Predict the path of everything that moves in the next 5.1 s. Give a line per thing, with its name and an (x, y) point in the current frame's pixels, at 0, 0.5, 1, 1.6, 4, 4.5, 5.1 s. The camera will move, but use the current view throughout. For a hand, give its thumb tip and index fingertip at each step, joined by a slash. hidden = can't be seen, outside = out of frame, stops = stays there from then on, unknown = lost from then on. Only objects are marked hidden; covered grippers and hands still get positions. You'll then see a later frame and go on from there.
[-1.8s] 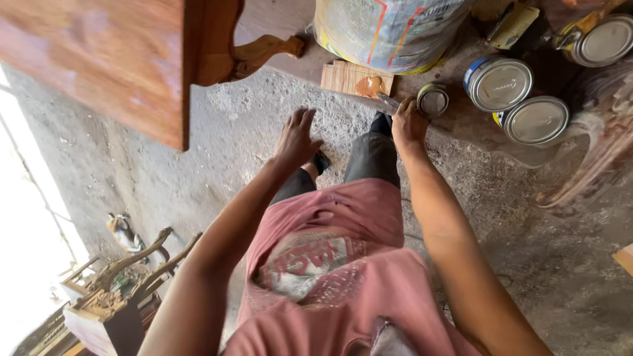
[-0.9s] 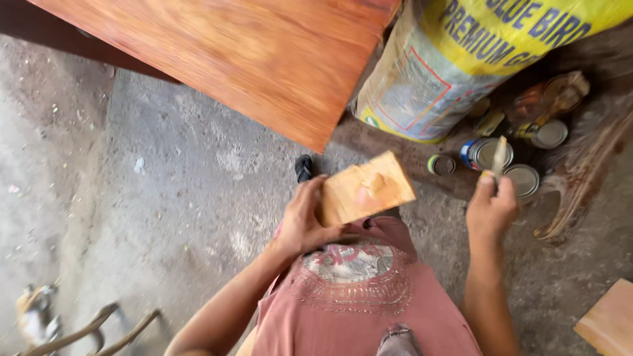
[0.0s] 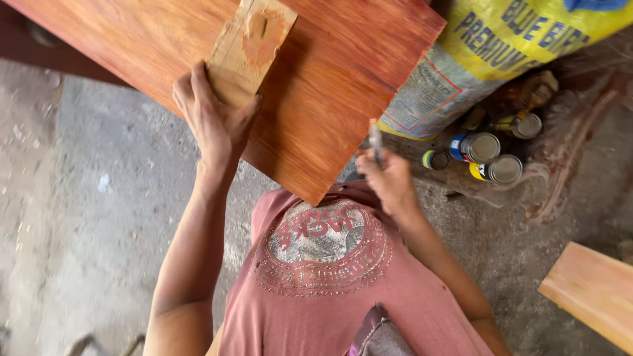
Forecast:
small wooden block with putty: (250, 51) (253, 71) stops
narrow putty knife: (377, 145) (400, 115) (425, 82) (429, 87) (382, 70) (391, 77) (415, 92)
left hand: (257, 99)/(200, 60) (367, 111)/(332, 72) (328, 130)/(304, 112) (262, 87)/(216, 66) unknown
right hand: (364, 161)/(365, 163) (462, 93)/(453, 94) (436, 89)/(438, 85) (437, 90)/(438, 83) (398, 76)/(393, 64) (411, 83)/(403, 71) (435, 103)/(424, 89)

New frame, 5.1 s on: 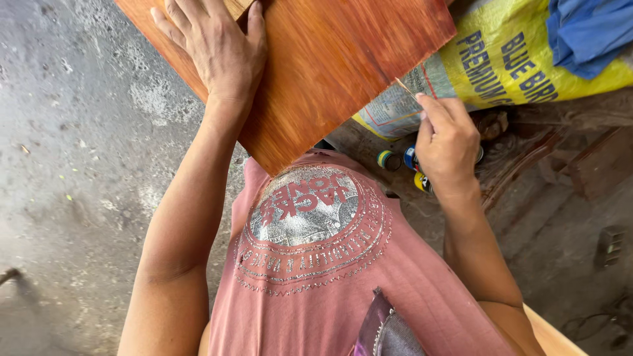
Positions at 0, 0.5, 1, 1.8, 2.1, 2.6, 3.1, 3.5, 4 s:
small wooden block with putty: (238, 6) (238, 6) (238, 6) (315, 9) (316, 11) (313, 17) (313, 25) (315, 23) (317, 17)
narrow putty knife: (412, 95) (403, 92) (396, 95) (366, 28) (356, 21) (343, 7) (398, 91) (392, 87) (390, 81)
left hand: (254, 9)/outside (258, 18)/outside (274, 22)/outside (302, 45)/outside (305, 44)/outside (303, 48)/outside (291, 56)/outside (290, 51)/outside (290, 50)/outside
right hand: (427, 112)/(422, 94) (408, 109)/(405, 97) (405, 112)/(402, 94) (394, 55)/(387, 36) (380, 43)/(373, 26) (367, 33)/(357, 15) (408, 117)/(406, 99) (402, 110)/(397, 92) (395, 105)/(390, 87)

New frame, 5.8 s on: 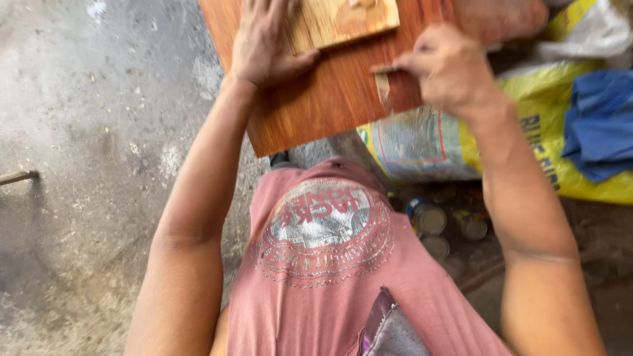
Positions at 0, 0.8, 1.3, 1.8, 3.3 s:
small wooden block with putty: (342, 20) (343, 8) (344, 8) (346, 9) (335, 10)
narrow putty knife: (391, 67) (399, 70) (397, 88) (399, 60) (455, 67)
left hand: (309, 50)/outside (324, 45)/outside unknown
right hand: (419, 69)/(404, 70) (421, 71)/(410, 70) (414, 77)/(406, 77) (417, 63)/(406, 61) (460, 79)/(462, 79)

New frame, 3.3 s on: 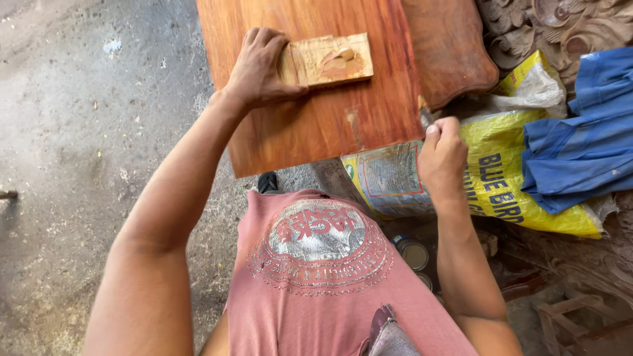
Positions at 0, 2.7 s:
narrow putty knife: (426, 116) (417, 84)
right hand: (431, 126)/(433, 126) (437, 96)/(425, 83)

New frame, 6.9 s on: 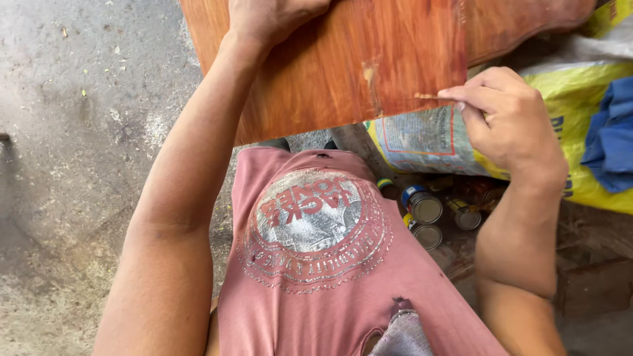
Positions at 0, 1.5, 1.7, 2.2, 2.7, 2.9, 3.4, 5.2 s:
small wooden block with putty: hidden hidden hidden hidden hidden (310, 24) (268, 72) (360, 195)
narrow putty knife: (435, 97) (382, 95) (386, 54) (378, 60) (343, 103) (336, 125) (271, 123) (353, 233)
right hand: (468, 103)/(454, 97) (410, 105)/(398, 98) (410, 65)/(401, 63) (404, 76)/(392, 75) (359, 121)/(359, 113) (324, 125)/(331, 125) (251, 98)/(265, 101) (346, 208)/(347, 206)

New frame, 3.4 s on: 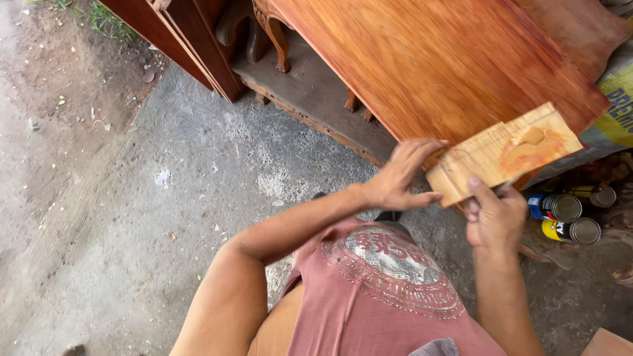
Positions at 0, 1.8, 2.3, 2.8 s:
small wooden block with putty: (504, 154) (580, 206) (590, 209) (561, 271)
narrow putty knife: (504, 188) (600, 239) (595, 244) (551, 302)
large reddish wooden panel: (435, 54) hidden hidden (420, 2)
right hand: (474, 181)/(480, 179) (579, 222)/(572, 221) (585, 223)/(586, 218) (553, 277)/(550, 274)

